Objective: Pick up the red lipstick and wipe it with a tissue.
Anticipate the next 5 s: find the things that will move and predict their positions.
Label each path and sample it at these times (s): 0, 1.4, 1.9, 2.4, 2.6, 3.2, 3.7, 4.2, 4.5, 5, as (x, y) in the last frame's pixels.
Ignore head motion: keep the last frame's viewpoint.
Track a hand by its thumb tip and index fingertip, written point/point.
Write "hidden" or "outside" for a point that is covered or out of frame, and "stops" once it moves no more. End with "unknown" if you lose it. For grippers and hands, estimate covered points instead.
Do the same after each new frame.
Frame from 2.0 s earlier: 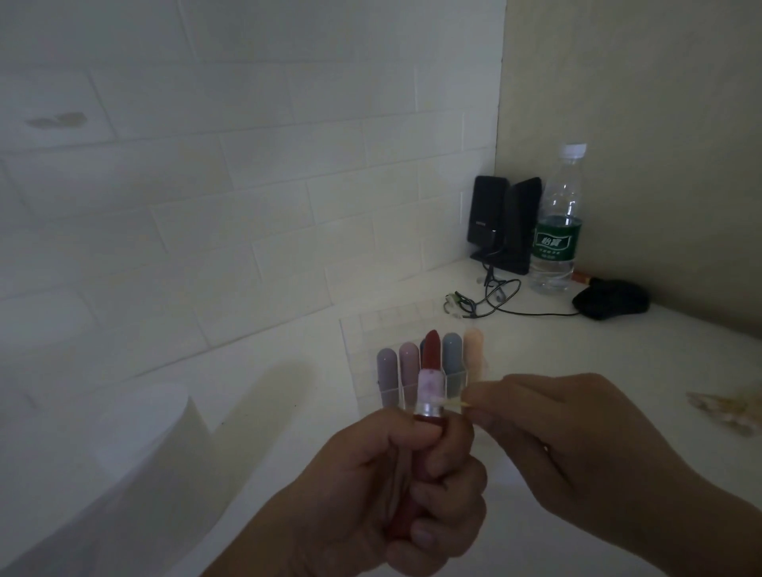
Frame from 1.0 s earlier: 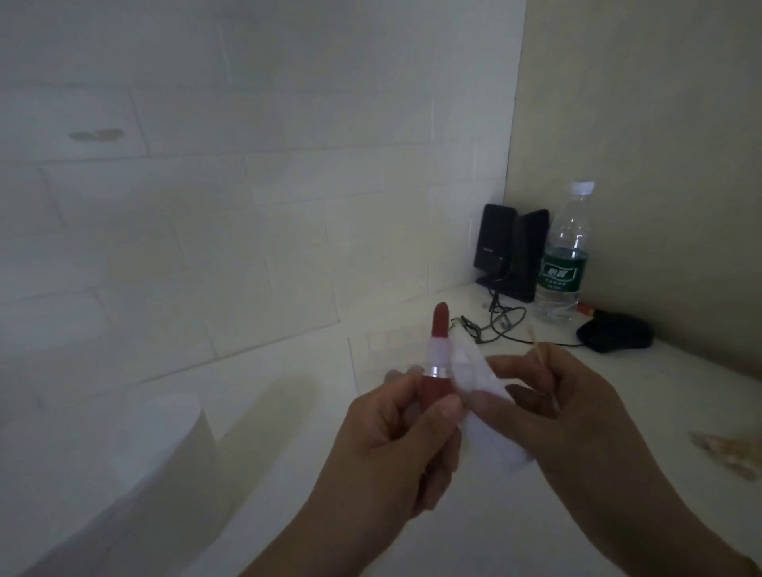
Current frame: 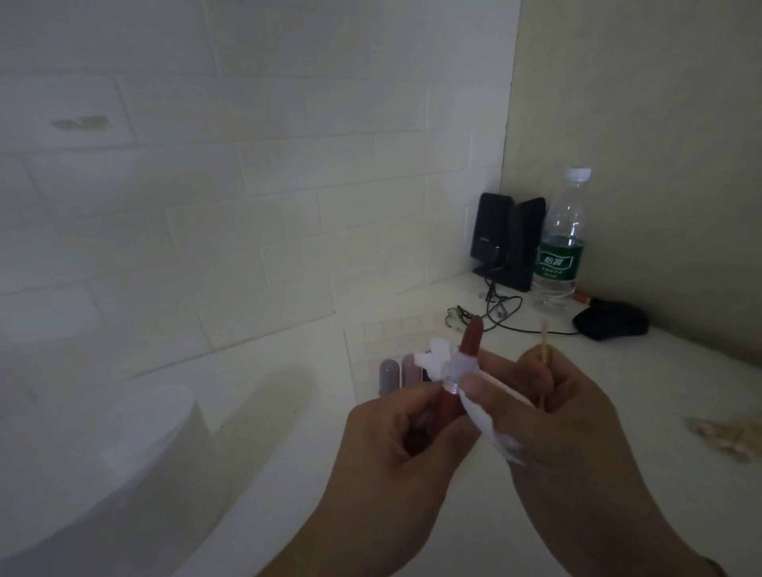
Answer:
red lipstick tube: (456, 382) (471, 387) (460, 386) (443, 382) (398, 345) (370, 329) (382, 345) (387, 345) (340, 329) (296, 315)
red lipstick cap: (417, 441) hidden (416, 478) (406, 475) (383, 444) (387, 428) (410, 435) (425, 412) (395, 368) (360, 343)
wooden cotton swab: (544, 355) (556, 354) (553, 353) (533, 353) (524, 366) (499, 404) (478, 435) (513, 336) (508, 328) (442, 367)
white tissue: (470, 387) (494, 394) (486, 401) (501, 399) (489, 416) (460, 455) stops
left hand: (487, 416)/(493, 428) (465, 399)/(483, 441) (454, 404)/(485, 433) (445, 388)/(484, 416) (410, 363)/(451, 378) (380, 343)/(411, 359) (395, 352)/(424, 370) (418, 350)/(427, 390) (389, 345)/(396, 364) (356, 332)/(350, 323)
right hand: (450, 389)/(513, 413) (516, 408)/(526, 403) (493, 419)/(519, 401) (481, 367)/(446, 357) unknown

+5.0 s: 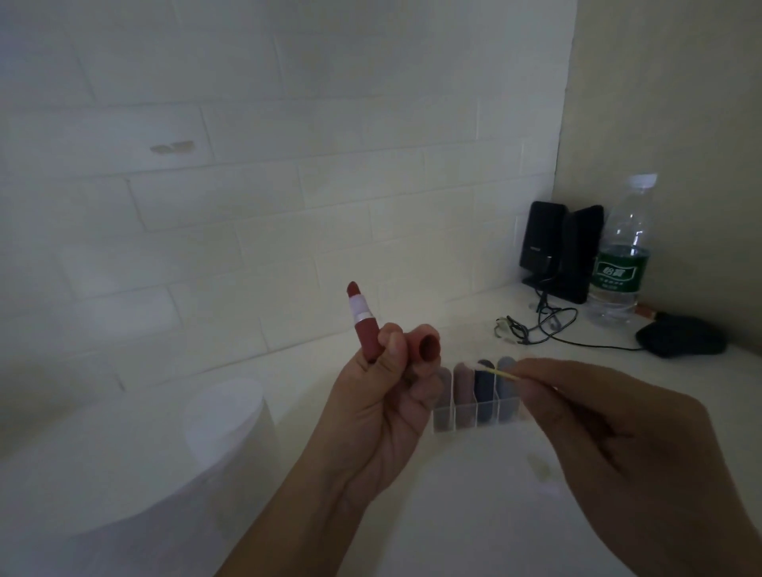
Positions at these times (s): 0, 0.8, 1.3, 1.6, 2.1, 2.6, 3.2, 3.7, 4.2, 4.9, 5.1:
red lipstick tube: (363, 319) (378, 320) (385, 324) (388, 325) (397, 329) (388, 327) (405, 332) (385, 328) (396, 331) (414, 336) (415, 336)
red lipstick cap: (423, 347) (446, 364) (453, 369) (455, 370) (466, 377) (457, 373) (469, 383) (452, 368) (460, 375) (475, 389) (474, 391)
wooden cotton swab: (506, 375) (479, 384) (481, 390) (494, 384) (498, 381) (488, 393) (496, 392) (501, 386) (493, 398) stops
left hand: (420, 337)/(412, 329) (442, 361)/(417, 357) (454, 363)/(423, 359) (456, 370)/(425, 359) (457, 378)/(432, 371) (452, 372)/(424, 363) (463, 386)/(434, 376) (446, 374)/(417, 364) (452, 380)/(427, 375) (474, 390)/(447, 382) (475, 391)/(443, 384)
right hand: (527, 382)/(497, 366) (503, 405)/(492, 388) (505, 413)/(490, 392) (515, 416)/(496, 389) (514, 402)/(503, 381) (509, 415)/(496, 402) (511, 399)/(490, 394) (527, 390)/(513, 375) (507, 409)/(514, 435) stops

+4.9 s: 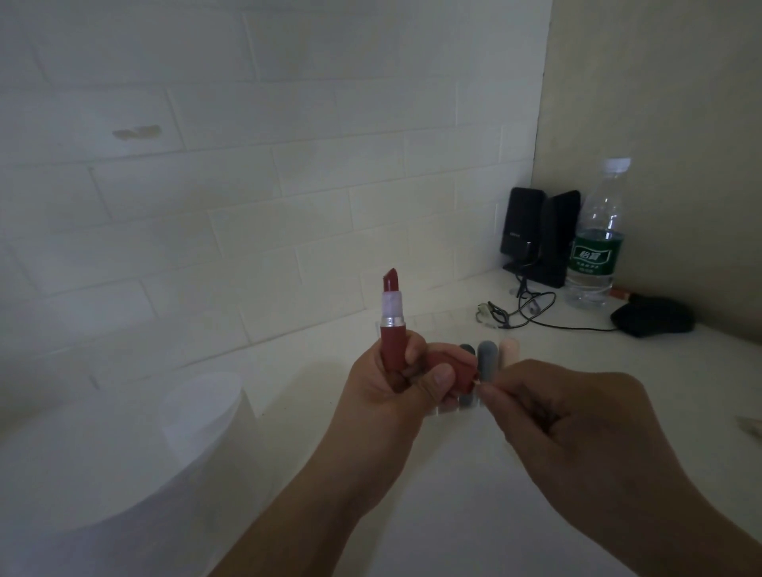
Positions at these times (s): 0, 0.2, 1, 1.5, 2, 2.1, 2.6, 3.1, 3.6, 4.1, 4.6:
red lipstick tube: (393, 321) (393, 321) (369, 313) (350, 306) (372, 315) (374, 315) (373, 316) (386, 322) (394, 324) (400, 327) (403, 325)
red lipstick cap: (454, 372) (453, 374) (429, 359) (416, 348) (434, 360) (436, 362) (434, 362) (444, 372) (451, 376) (456, 379) (460, 378)
wooden cotton swab: (477, 382) (477, 382) (464, 391) (468, 391) (476, 374) (476, 381) (476, 385) (469, 401) (479, 381) (476, 394) (493, 392)
left hand: (453, 373)/(426, 366) (453, 374)/(423, 369) (423, 363)/(398, 355) (405, 351)/(380, 344) (424, 359)/(398, 353) (430, 359)/(401, 354) (431, 359)/(401, 357) (437, 375)/(412, 367) (456, 377)/(427, 375) (454, 376)/(435, 380) (455, 375)/(424, 373)
right hand: (477, 390)/(494, 420) (481, 390)/(490, 417) (481, 413)/(501, 438) (488, 411)/(511, 436) (486, 390)/(506, 417) (483, 393)/(507, 424) (490, 406)/(524, 438) (476, 418)/(511, 446) (483, 392)/(497, 420) (467, 402)/(484, 430) (471, 396)/(485, 428)

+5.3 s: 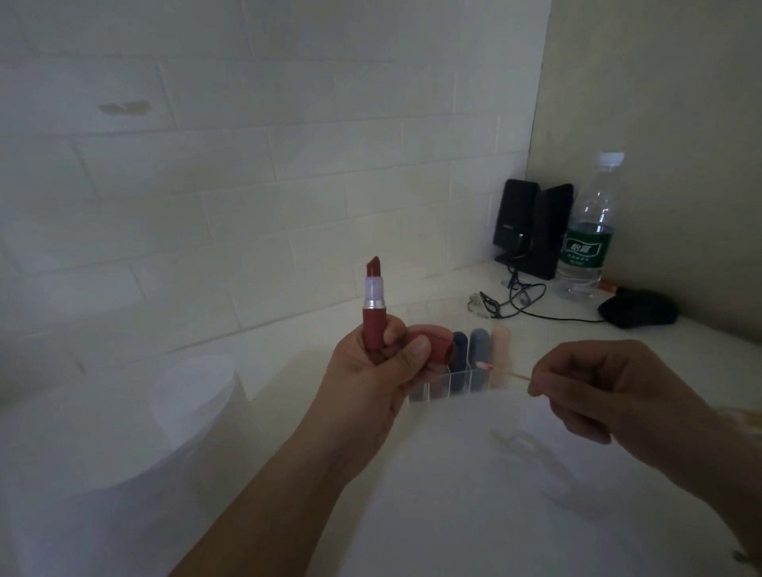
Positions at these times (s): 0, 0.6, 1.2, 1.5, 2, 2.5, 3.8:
red lipstick tube: (374, 305) (397, 321) (406, 328) (379, 319) (384, 319) (386, 316) (397, 317)
red lipstick cap: (433, 347) (453, 371) (454, 380) (436, 358) (447, 357) (445, 358) (453, 359)
wooden cotton swab: (510, 374) (559, 462) (530, 461) (520, 397) (488, 381) hidden hidden
white tissue: (524, 443) (524, 443) (530, 450) (506, 399) (507, 394) (489, 404) (491, 385)
left hand: (427, 346)/(400, 345) (457, 372)/(414, 363) (446, 379)/(422, 374) (430, 360)/(406, 357) (445, 353)/(413, 361) (450, 355)/(412, 361) (461, 358)/(452, 363)
right hand: (535, 388)/(528, 398) (567, 448)/(566, 442) (540, 463)/(558, 466) (538, 416)/(540, 415) (510, 389)/(510, 389) (504, 385)/(501, 403) (487, 385)/(487, 408)

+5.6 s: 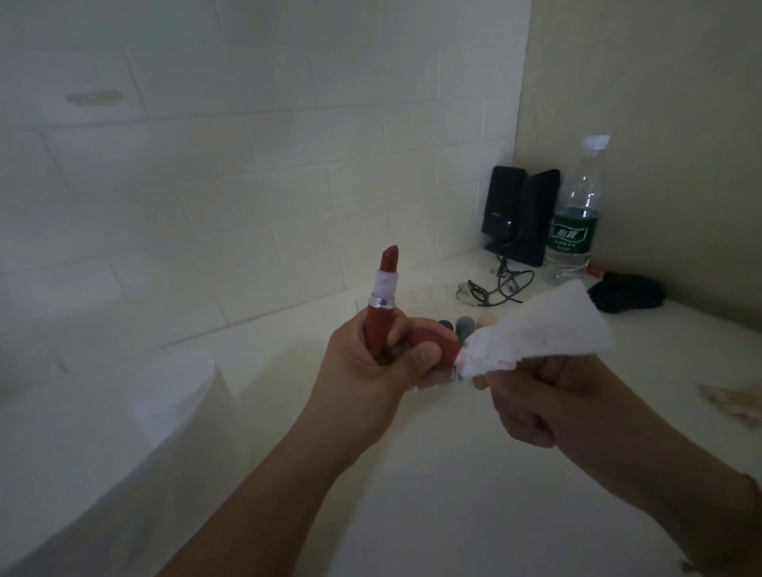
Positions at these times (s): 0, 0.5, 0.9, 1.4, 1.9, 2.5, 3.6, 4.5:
red lipstick tube: (381, 302) (356, 297) (366, 306) (355, 311) (356, 308) (348, 321) (371, 318) (382, 322)
red lipstick cap: (438, 346) (421, 333) (430, 333) (416, 327) (421, 334) (419, 333) (445, 346) (450, 347)
wooden cotton swab: hidden hidden hidden hidden (497, 387) (475, 399) (485, 436) (485, 436)
white tissue: (536, 333) (515, 355) (497, 375) (471, 403) (452, 409) (444, 415) (515, 335) (484, 331)
left hand: (444, 346)/(443, 349) (413, 335)/(383, 341) (419, 332)/(395, 347) (415, 329)/(400, 333) (419, 347)/(397, 340) (412, 333)/(397, 348) (434, 348)/(405, 356) (477, 354)/(462, 342)

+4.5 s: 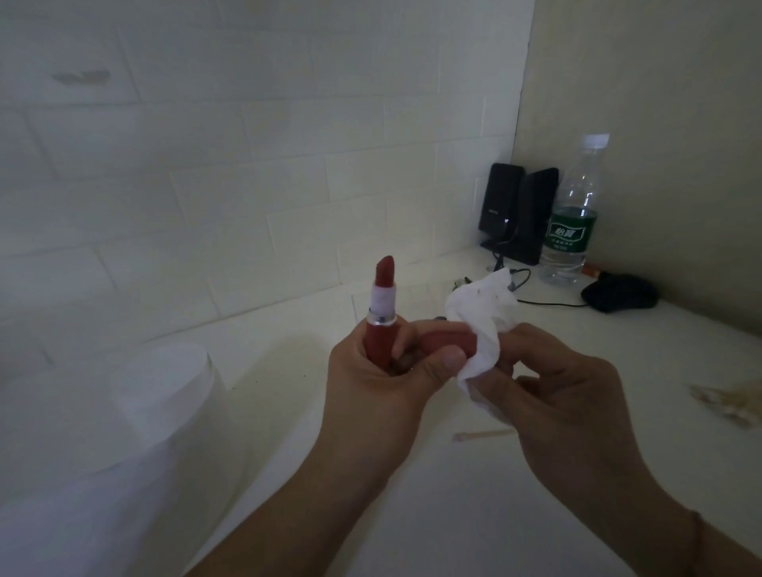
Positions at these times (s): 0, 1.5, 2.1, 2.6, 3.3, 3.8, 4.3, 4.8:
red lipstick tube: (381, 316) (380, 307) (379, 308) (383, 312) (378, 305) (411, 326) (358, 302) (375, 307)
white tissue: (485, 327) (481, 320) (474, 333) (473, 334) (484, 324) (488, 343) (491, 362) (536, 372)
left hand: (477, 351)/(463, 338) (467, 353)/(454, 346) (461, 359)/(449, 343) (455, 356)/(441, 330) (462, 338)/(417, 349) (455, 351)/(445, 326) (452, 347)/(420, 344) (461, 359)/(418, 347)
right hand: (461, 362)/(457, 357) (465, 358)/(460, 364) (464, 355)/(456, 366) (465, 351)/(451, 354) (467, 347)/(459, 361) unknown

